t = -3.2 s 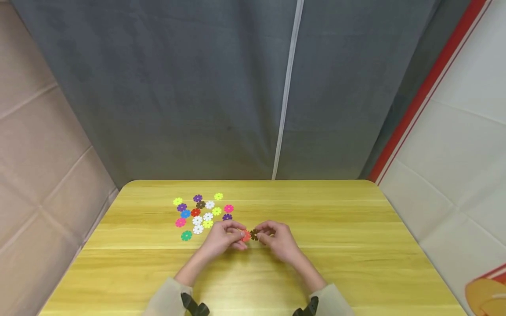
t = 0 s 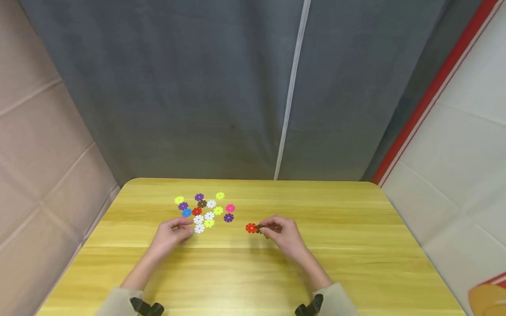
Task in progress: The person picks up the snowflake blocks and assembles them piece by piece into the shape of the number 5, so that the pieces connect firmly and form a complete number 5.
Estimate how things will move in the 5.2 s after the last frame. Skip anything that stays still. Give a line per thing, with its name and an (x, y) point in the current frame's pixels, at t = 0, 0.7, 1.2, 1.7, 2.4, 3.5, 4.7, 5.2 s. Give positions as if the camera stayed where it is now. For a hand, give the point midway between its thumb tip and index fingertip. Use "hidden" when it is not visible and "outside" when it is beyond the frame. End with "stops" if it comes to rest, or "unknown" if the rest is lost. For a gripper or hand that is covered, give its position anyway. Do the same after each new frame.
green snowflake block: hidden (188, 234) (188, 233) (186, 233) (191, 236) (235, 234) (239, 233) (239, 232)
left hand: (191, 228) (186, 233) (187, 234) (186, 237) (192, 237) (234, 233) stops

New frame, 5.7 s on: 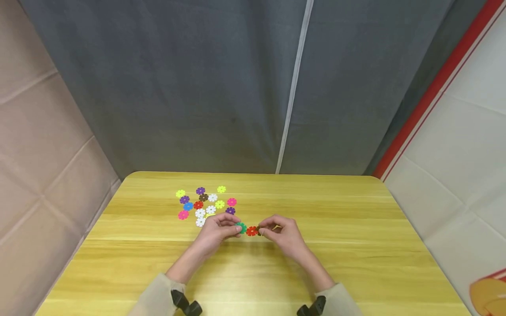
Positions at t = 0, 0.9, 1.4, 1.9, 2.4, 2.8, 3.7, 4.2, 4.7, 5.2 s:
green snowflake block: (242, 228) (243, 227) (242, 226) (243, 227) (243, 228) (245, 231) (246, 227) (248, 230) (249, 230) (252, 229)
left hand: (240, 228) (241, 228) (241, 227) (241, 228) (242, 230) (244, 233) (244, 229) (247, 231) (241, 233) (196, 218)

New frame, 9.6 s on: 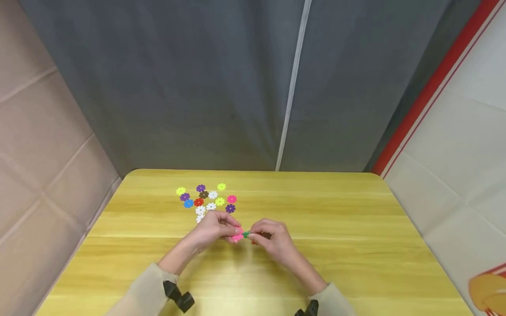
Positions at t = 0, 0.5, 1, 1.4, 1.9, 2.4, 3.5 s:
left hand: (239, 232) (241, 231) (240, 226) (239, 227) (240, 227) (241, 229) (200, 219)

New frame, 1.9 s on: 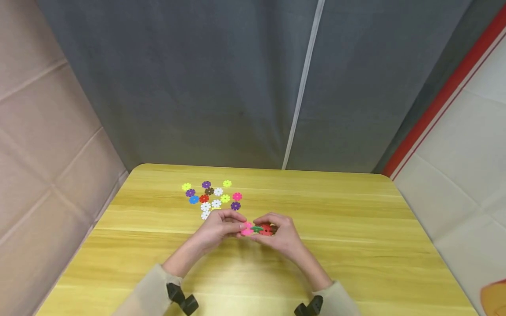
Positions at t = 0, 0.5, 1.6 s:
left hand: (245, 226) (246, 227) (205, 216)

